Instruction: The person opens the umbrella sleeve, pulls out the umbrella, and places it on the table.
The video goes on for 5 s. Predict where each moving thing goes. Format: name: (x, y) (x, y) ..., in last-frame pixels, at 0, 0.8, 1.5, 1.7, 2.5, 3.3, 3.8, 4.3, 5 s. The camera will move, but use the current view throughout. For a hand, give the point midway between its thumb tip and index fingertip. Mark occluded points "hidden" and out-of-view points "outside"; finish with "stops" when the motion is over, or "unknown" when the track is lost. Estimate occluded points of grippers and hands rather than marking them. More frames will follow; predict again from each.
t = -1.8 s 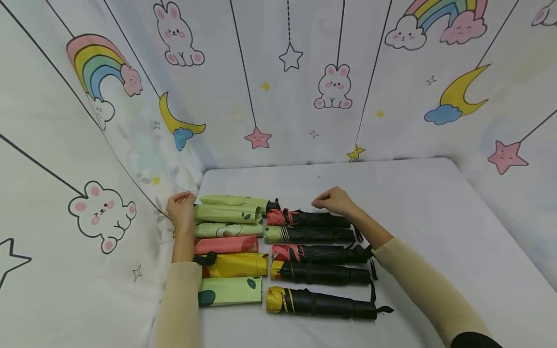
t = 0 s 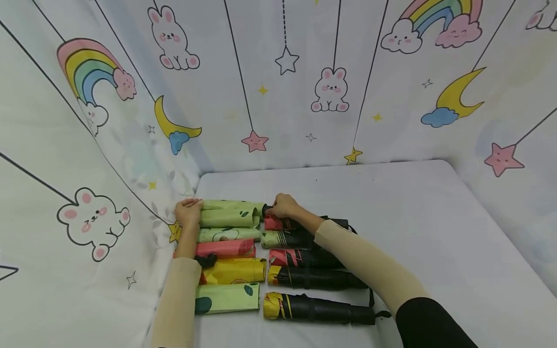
black folded umbrella with yellow tip: (268, 209) (263, 202) (266, 200) (267, 199) (269, 198) (273, 198) (277, 198) (281, 198) (289, 201)
left hand: (198, 201) (196, 204) (195, 200) (194, 200) (189, 200) stops
right hand: (272, 215) (263, 200) (268, 194) (270, 194) (277, 193) (288, 192) (296, 192) (305, 191) (320, 193)

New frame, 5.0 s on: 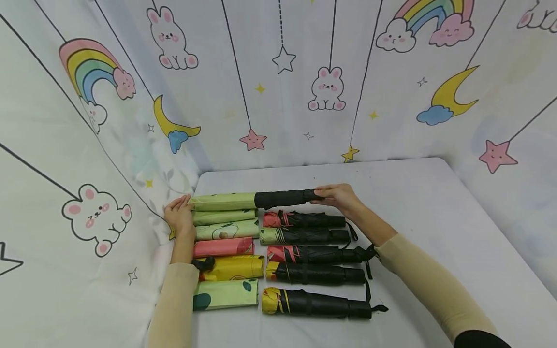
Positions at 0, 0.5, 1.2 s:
black folded umbrella with yellow tip: (286, 198) (293, 200) (300, 205)
right hand: (318, 191) (329, 193) (338, 198)

